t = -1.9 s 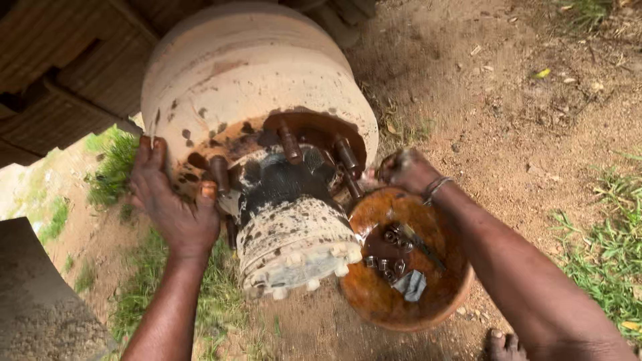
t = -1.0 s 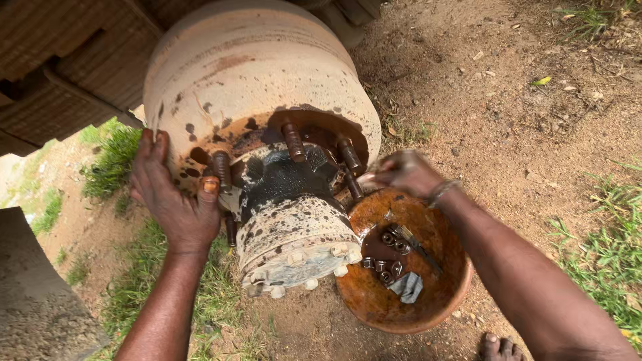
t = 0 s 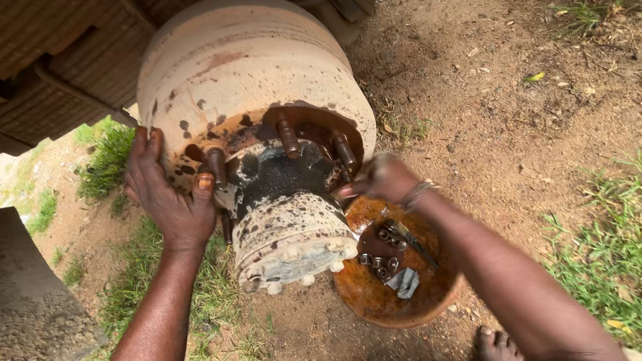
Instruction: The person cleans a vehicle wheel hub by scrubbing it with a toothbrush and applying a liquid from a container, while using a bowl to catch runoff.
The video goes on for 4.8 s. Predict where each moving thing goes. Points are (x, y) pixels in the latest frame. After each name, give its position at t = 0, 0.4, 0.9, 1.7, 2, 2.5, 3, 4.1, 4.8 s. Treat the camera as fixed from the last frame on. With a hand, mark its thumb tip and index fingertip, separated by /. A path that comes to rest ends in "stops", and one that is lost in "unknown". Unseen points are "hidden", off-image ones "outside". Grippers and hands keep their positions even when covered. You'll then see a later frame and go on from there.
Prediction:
white toothbrush: (359, 188) (357, 183) (382, 217) (406, 249) (420, 247) (399, 252) (395, 207) (377, 180) (371, 194)
left hand: (208, 169)/(156, 134) (207, 171)/(153, 133) (204, 168)/(155, 130) (209, 167)/(164, 131) (208, 168)/(163, 130) (207, 168)/(163, 132) (202, 165)/(156, 133) (195, 168)/(151, 132) (191, 169)/(147, 132)
right hand: (348, 184)/(369, 189) (361, 177)/(380, 174) (381, 206)/(384, 202) (404, 255)/(409, 253) (408, 249)/(415, 247) (403, 249)/(406, 257) (390, 199)/(392, 198) (376, 183)/(367, 177) (363, 191)/(363, 190)

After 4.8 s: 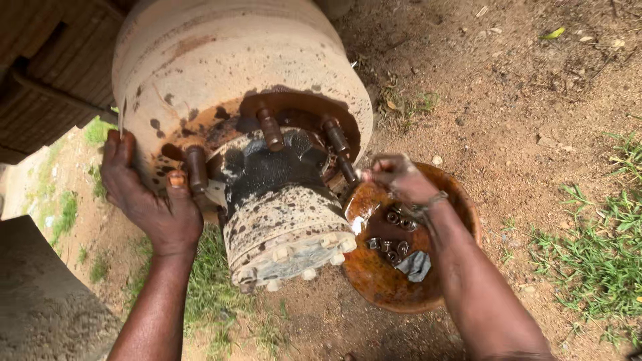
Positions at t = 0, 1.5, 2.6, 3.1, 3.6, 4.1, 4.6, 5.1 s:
white toothbrush: (376, 180) (381, 189) (367, 172) (370, 175) (356, 193) (376, 209) (367, 213) (358, 205)
right hand: (368, 178)/(367, 176) (360, 168)/(365, 175) (357, 169)/(365, 166) (355, 168)/(367, 173) (356, 194)/(358, 188) (366, 197)/(355, 192) (349, 195)/(344, 196) (354, 196)/(350, 195)

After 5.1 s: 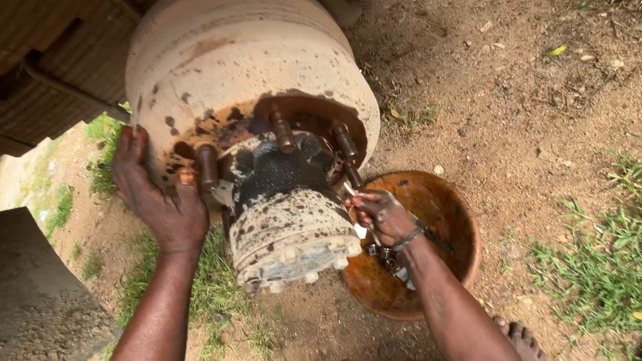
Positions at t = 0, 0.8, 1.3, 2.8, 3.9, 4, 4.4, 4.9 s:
white toothbrush: (364, 213) (381, 186) (387, 185) (415, 251) (380, 177) (389, 184) (389, 184) (369, 182)
right hand: (361, 204)/(357, 203) (382, 188)/(375, 189) (383, 183)/(378, 188) (421, 246)/(424, 250) (383, 184)/(388, 184) (381, 186)/(385, 186) (388, 184)/(390, 186) (374, 181)/(379, 184)

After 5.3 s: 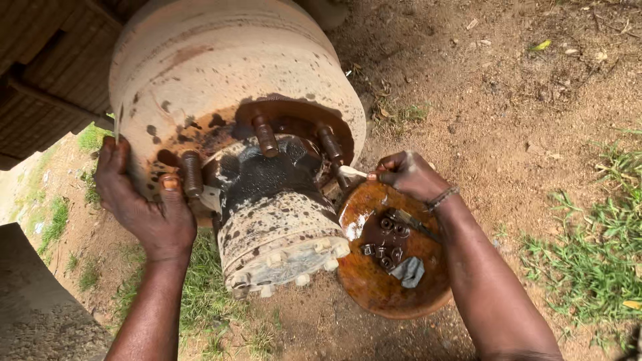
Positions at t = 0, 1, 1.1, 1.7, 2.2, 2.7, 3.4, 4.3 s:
white toothbrush: (371, 176) (399, 238) (395, 235) (381, 170) (366, 183) (376, 203) (367, 199) (377, 174)
right hand: (372, 177)/(370, 177) (401, 230)/(404, 234) (398, 226)/(400, 229) (378, 167)/(384, 173) (371, 188)/(373, 182) (366, 196)/(364, 193) (367, 195)/(366, 188) (379, 180)/(373, 178)

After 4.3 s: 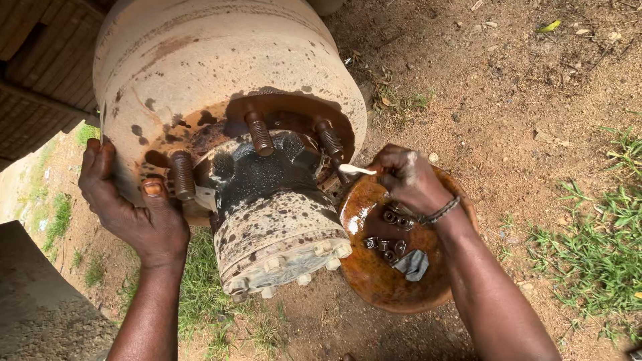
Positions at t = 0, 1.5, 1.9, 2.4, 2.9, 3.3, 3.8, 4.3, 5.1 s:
white toothbrush: (376, 173) (351, 200) (366, 214) (399, 216) (407, 230) (417, 222) (449, 249) (441, 261) (189, 159)
left hand: (153, 179)/(110, 154) (153, 179)/(111, 153) (156, 182)/(114, 153) (154, 182)/(112, 153) (159, 187)/(121, 155) (168, 171)/(125, 150) (189, 234)/(144, 209) (302, 359)/(257, 328) (291, 342)/(258, 294)
right hand: (379, 179)/(372, 178) (359, 206)/(352, 200) (358, 203)/(357, 197) (401, 223)/(397, 215) (408, 227)/(412, 233) (423, 221)/(415, 219) (447, 243)/(429, 218) (430, 253)/(414, 218) (184, 167)/(175, 169)

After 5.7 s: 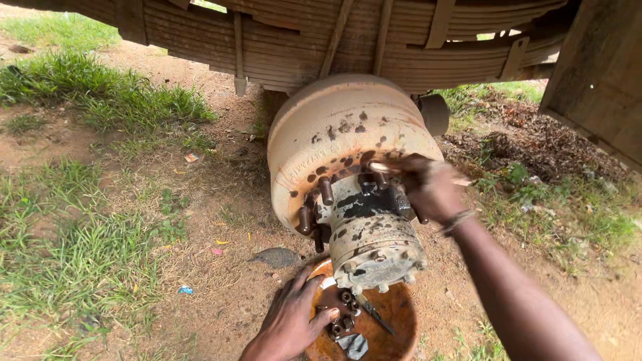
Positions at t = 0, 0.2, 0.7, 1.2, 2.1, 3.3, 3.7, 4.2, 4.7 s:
white toothbrush: (419, 173) (427, 162) (425, 179) (425, 171) (421, 167) (429, 180) (439, 183) (421, 180) (416, 171)
left hand: (334, 314)/(317, 275) (335, 314)/(321, 276) (337, 319)/(321, 281) (336, 318)/(318, 282) (333, 327)/(319, 295) (336, 326)/(323, 291) (334, 328)/(321, 297) stops
right hand: (401, 168)/(390, 161) (396, 169)/(385, 163) (404, 174)/(390, 171) (414, 173)/(394, 172) (400, 166)/(387, 160) (412, 175)/(399, 169) (417, 175)/(407, 169) (404, 168)/(399, 162) (384, 170)/(378, 163)

